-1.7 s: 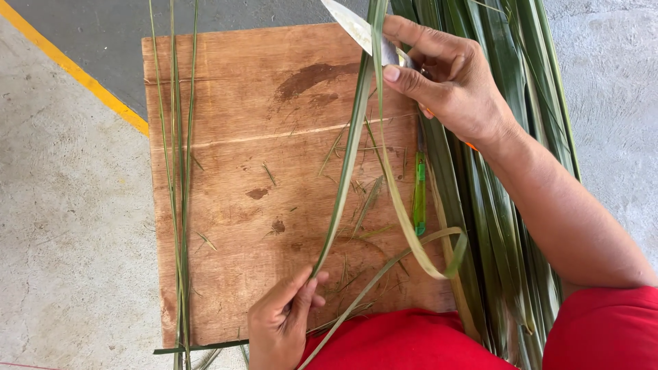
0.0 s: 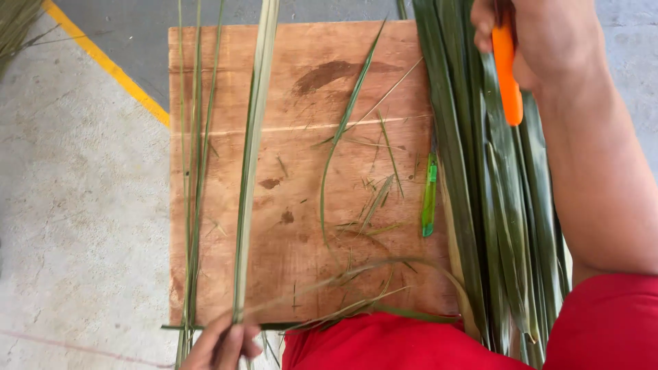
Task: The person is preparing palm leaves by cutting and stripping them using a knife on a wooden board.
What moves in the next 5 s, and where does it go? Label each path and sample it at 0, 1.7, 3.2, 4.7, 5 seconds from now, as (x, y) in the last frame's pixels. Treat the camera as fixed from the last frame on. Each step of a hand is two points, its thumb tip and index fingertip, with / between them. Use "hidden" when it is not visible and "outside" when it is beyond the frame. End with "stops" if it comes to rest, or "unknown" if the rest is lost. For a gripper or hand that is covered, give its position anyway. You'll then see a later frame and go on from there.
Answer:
knife with orange handle: (502, 41) (577, 59) (368, 181) (400, 123) (408, 99)
palm leaf with midrib: (255, 123) (347, 113) (367, 142) (376, 139) (379, 122)
left hand: (236, 328)/(244, 312) (317, 191)/(333, 195) (343, 187)/(359, 201) (319, 258)/(324, 281) (307, 286)/(322, 293)
right hand: outside/(496, 9) (496, 13)/(485, 36) (364, 201)/(346, 153) (389, 152)/(392, 95) (397, 125)/(402, 70)

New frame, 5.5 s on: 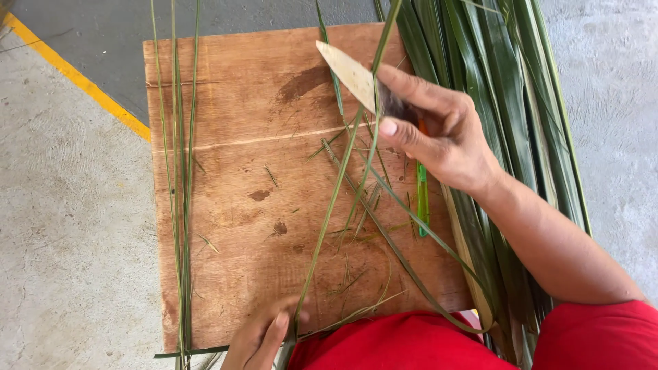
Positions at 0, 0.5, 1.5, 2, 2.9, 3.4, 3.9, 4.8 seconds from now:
knife with orange handle: (386, 101) (359, 182) (376, 128) (396, 81) (372, 140) (381, 113) (405, 74) (439, 80)
palm leaf with midrib: (358, 123) (346, 143) (358, 130) (366, 119) (361, 114) (368, 113) (381, 106) (347, 140)
long curling leaf strip: hidden hidden (370, 205) (444, 155) (388, 203) (497, 186) (592, 169) (595, 62)
left hand: (283, 312)/(298, 301) (326, 206)/(336, 185) (319, 265)/(328, 248) (299, 325)/(308, 311) (338, 189)/(347, 162) (339, 232)/(354, 215) (324, 284)/(338, 272) unknown
right hand: (383, 129)/(378, 73) (356, 206)/(343, 141) (378, 155)/(368, 103) (391, 101)/(385, 46) (365, 168)/(360, 88) (383, 141)/(377, 72) (399, 97)/(397, 36) (410, 15)/(405, 4)

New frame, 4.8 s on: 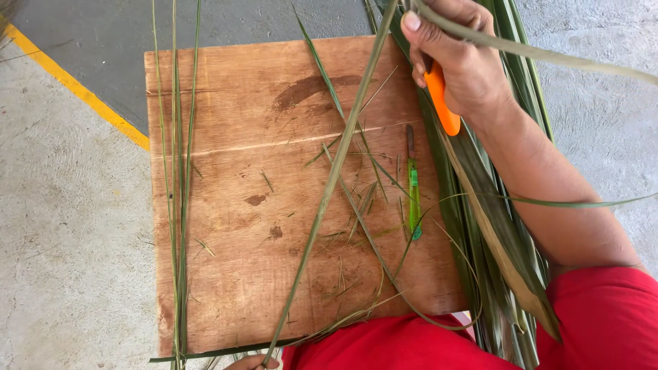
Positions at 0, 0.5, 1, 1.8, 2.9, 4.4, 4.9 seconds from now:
knife with orange handle: (434, 82) (418, 92) (396, 69) (446, 203) (616, 195) hidden (503, 125)
palm leaf with midrib: (347, 139) (359, 211) (391, 154) (425, 92) (535, 202) hidden hidden
long curling leaf strip: (576, 64) (604, 155) (601, 208) (588, 249) outside hidden hidden
right hand: (406, 22)/(402, 13) (375, 32)/(386, 43) (364, 78)/(390, 71) (433, 192)/(405, 196) (585, 102)/(573, 128) unknown

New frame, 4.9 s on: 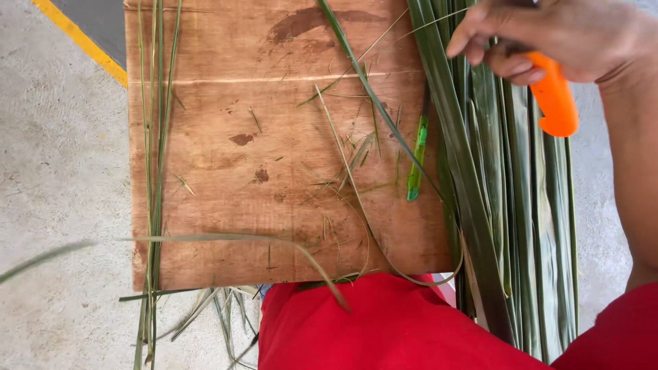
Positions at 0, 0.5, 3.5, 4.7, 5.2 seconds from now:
knife with orange handle: (540, 72) (341, 77) hidden hidden hidden
palm leaf with midrib: hidden (343, 182) hidden (428, 85) (387, 78)
long curling leaf strip: hidden (362, 256) (478, 168) hidden hidden
right hand: (467, 32)/(457, 58) (356, 111)/(399, 98) unknown

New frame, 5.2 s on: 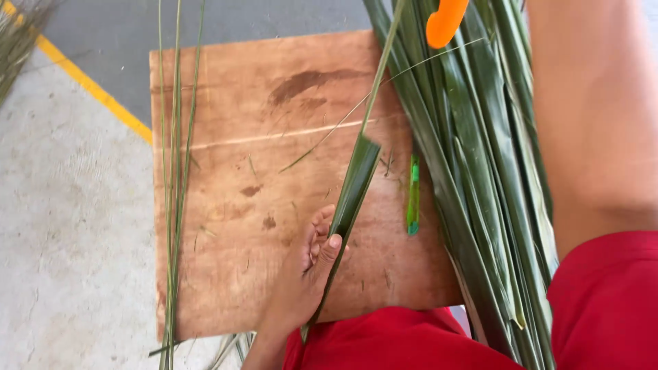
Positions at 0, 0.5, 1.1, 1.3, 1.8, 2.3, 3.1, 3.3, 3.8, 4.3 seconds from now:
knife with orange handle: hidden (452, 63) (375, 63) (445, 85) (376, 100) outside (356, 60) (354, 56) (360, 186) (371, 164)
palm leaf with midrib: (368, 123) (329, 111) (345, 134) (324, 124) (287, 39) (284, 100) (317, 172) (296, 149) (326, 151) (338, 157)
left hand: (335, 238)/(334, 210) (320, 147)/(339, 147) (334, 169)/(353, 173) (325, 152)/(340, 152) outside (116, 227)/(115, 206) (310, 220)/(313, 225) (298, 192)/(317, 191) (322, 204)/(337, 207) (332, 216)/(346, 208)

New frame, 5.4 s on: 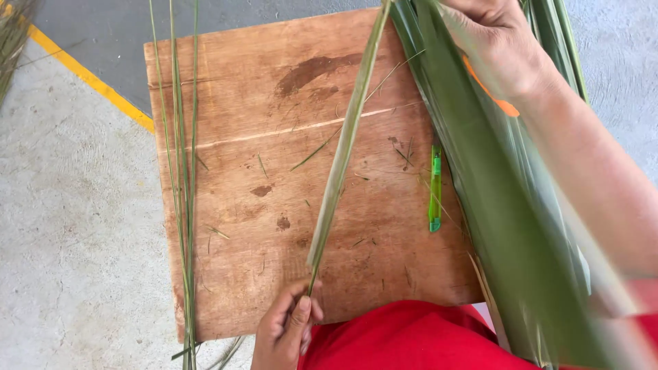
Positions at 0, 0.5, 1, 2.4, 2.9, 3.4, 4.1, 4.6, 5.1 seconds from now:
knife with orange handle: (483, 82) hidden hidden (376, 193) (376, 196) (400, 155) (470, 24) (434, 59) (394, 111)
palm leaf with midrib: (347, 139) (340, 139) (310, 148) (330, 146) (354, 147) (367, 152) (366, 155) (360, 165) (346, 163)
short green leaf offcut: (504, 216) hidden hidden (351, 145) stops
left hand: (305, 298)/(318, 286) (314, 277)/(330, 283) (271, 275)/(289, 274) (312, 203)/(329, 209) (332, 212)/(350, 211) (336, 236)/(359, 219) (317, 304)/(337, 290) (314, 299)/(331, 285) (337, 209)/(346, 185)

